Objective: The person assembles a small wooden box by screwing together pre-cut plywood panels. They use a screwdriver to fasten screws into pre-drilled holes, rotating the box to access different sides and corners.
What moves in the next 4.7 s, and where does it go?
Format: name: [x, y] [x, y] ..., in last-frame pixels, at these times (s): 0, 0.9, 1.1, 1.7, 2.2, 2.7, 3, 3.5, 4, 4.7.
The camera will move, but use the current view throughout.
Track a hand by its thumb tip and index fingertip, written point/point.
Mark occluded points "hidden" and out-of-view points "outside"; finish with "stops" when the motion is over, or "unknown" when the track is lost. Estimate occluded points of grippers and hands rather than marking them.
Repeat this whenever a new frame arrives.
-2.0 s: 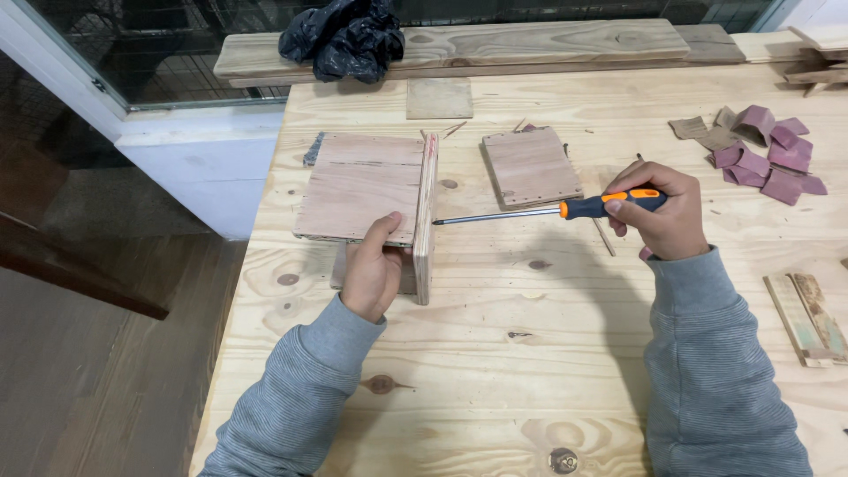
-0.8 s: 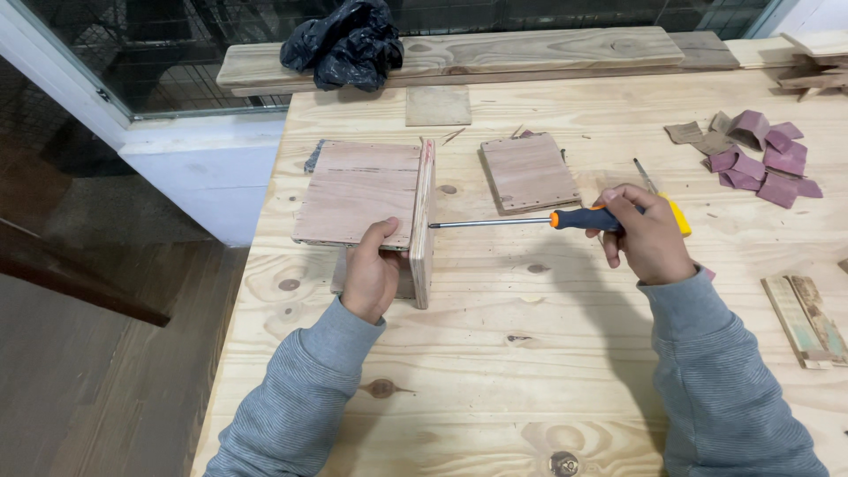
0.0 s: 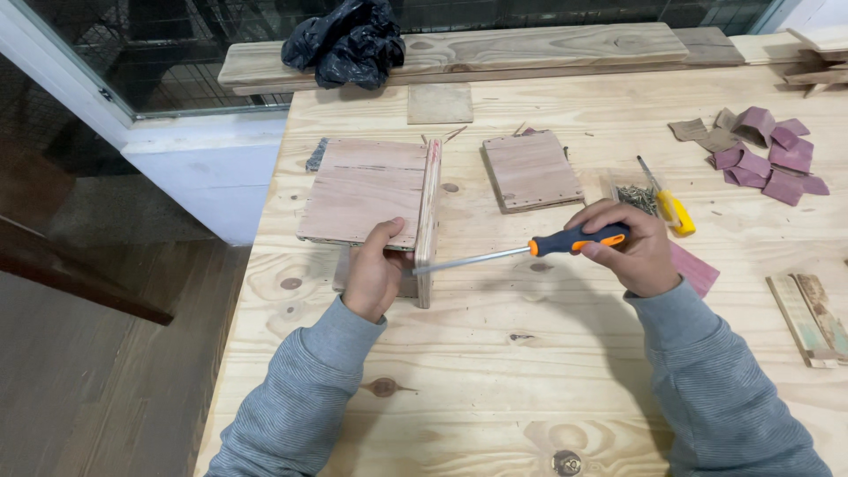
blue and orange screwdriver: [530, 248] [555, 220] stops
right hand: [584, 245]/[590, 229] [608, 215]/[614, 209] [605, 215]/[611, 210] [608, 218]/[614, 212] [607, 223]/[620, 215] [606, 224]/[621, 216] [608, 222]/[622, 217] [608, 223]/[621, 217] [608, 224]/[620, 216] [601, 228]/[609, 217]

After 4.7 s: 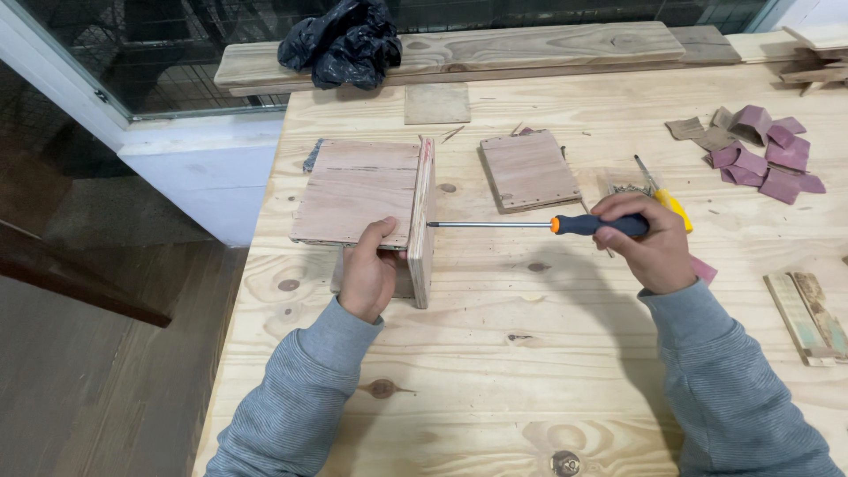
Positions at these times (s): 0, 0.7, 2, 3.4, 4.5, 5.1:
blue and orange screwdriver: [550, 225] [553, 224] [549, 225] [535, 234] stops
small dark screw: [428, 224] [428, 224] [426, 225] [411, 233] stops
left hand: [396, 220]/[389, 214] [394, 221]/[388, 213] [391, 220]/[389, 217] [367, 222]/[377, 216] stops
right hand: [598, 227]/[605, 217] [616, 228]/[633, 206] [601, 223]/[607, 218] [587, 228]/[590, 224] [589, 227]/[592, 225] [573, 255]/[584, 223]

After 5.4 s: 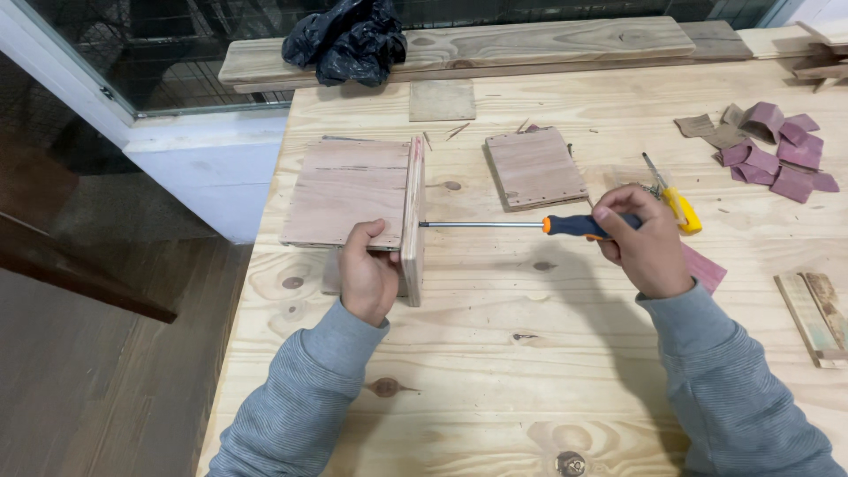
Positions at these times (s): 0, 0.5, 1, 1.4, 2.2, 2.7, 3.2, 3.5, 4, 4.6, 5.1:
blue and orange screwdriver: [542, 225] [552, 219] [555, 207] [553, 209] [557, 208] [553, 207] [556, 212] [558, 212] [557, 207] [559, 198] [497, 241]
right hand: [601, 207]/[600, 207] [610, 221]/[613, 201] [634, 211]/[630, 190] [629, 214]/[631, 183] [633, 211]/[645, 188] [663, 205]/[620, 167] [666, 171]/[621, 196] [658, 177]/[624, 195] [634, 212]/[634, 169] [620, 192]/[610, 188] [519, 260]/[524, 241]

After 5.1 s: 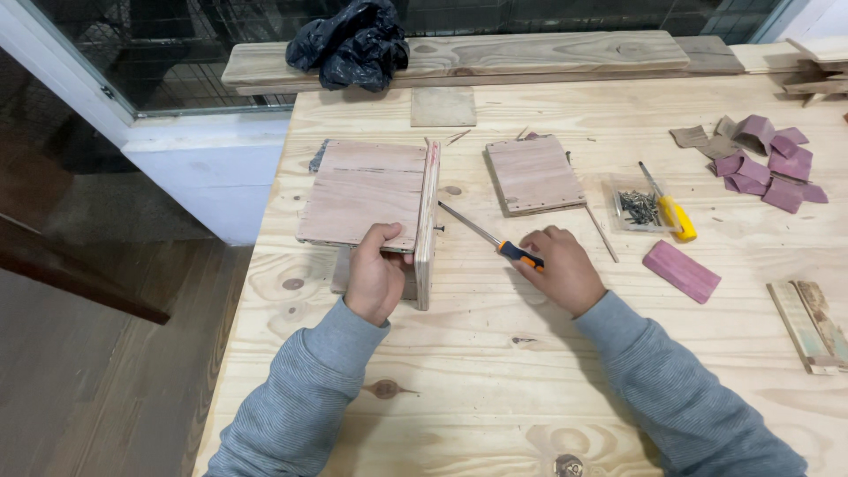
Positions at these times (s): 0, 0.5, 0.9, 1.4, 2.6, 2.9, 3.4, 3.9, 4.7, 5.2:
blue and orange screwdriver: [498, 244] [499, 246] [499, 246] [499, 246] [543, 201] [558, 180] stops
right hand: [520, 263]/[525, 245] [443, 221]/[438, 242] [449, 236]/[445, 229] [458, 221]/[456, 220] [601, 183]/[606, 178] [640, 170]/[640, 169] [645, 170]/[646, 170] stops

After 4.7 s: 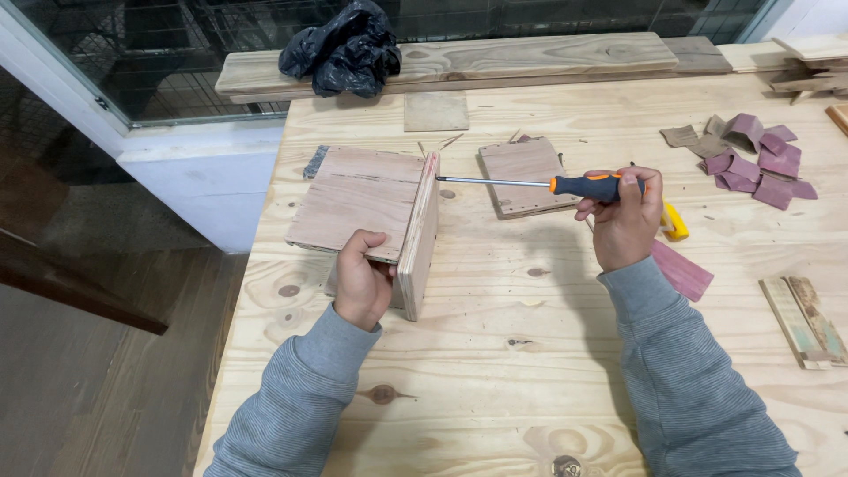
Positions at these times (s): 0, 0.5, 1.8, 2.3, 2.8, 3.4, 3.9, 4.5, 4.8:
right hand: [631, 173]/[630, 172] [635, 174]/[632, 172] [635, 174]/[634, 173] [630, 175]/[630, 170] [600, 186]/[606, 171] [607, 179]/[607, 161] [616, 171]/[597, 173] [597, 192]/[614, 171] [595, 184]/[605, 175]

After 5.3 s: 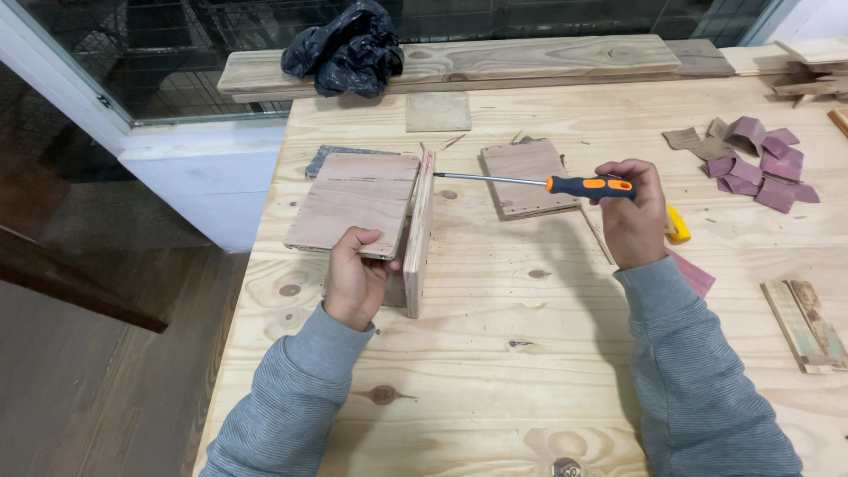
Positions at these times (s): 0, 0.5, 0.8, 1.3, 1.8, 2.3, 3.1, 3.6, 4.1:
blue and orange screwdriver: [545, 184] [546, 186] [545, 190] [546, 182] [536, 209] [512, 228] stops
left hand: [378, 227]/[383, 228] [378, 227]/[384, 228] [380, 226]/[385, 228] [379, 228]/[384, 229] [375, 232]/[381, 229] [376, 226]/[386, 227] [384, 228]/[413, 229] stops
right hand: [605, 200]/[621, 170] [633, 173]/[621, 161] [621, 172]/[615, 167] [628, 178]/[618, 161] [572, 195]/[569, 189] [538, 242]/[535, 224] [437, 169]/[436, 181] [449, 192]/[438, 173] [541, 176]/[538, 171]

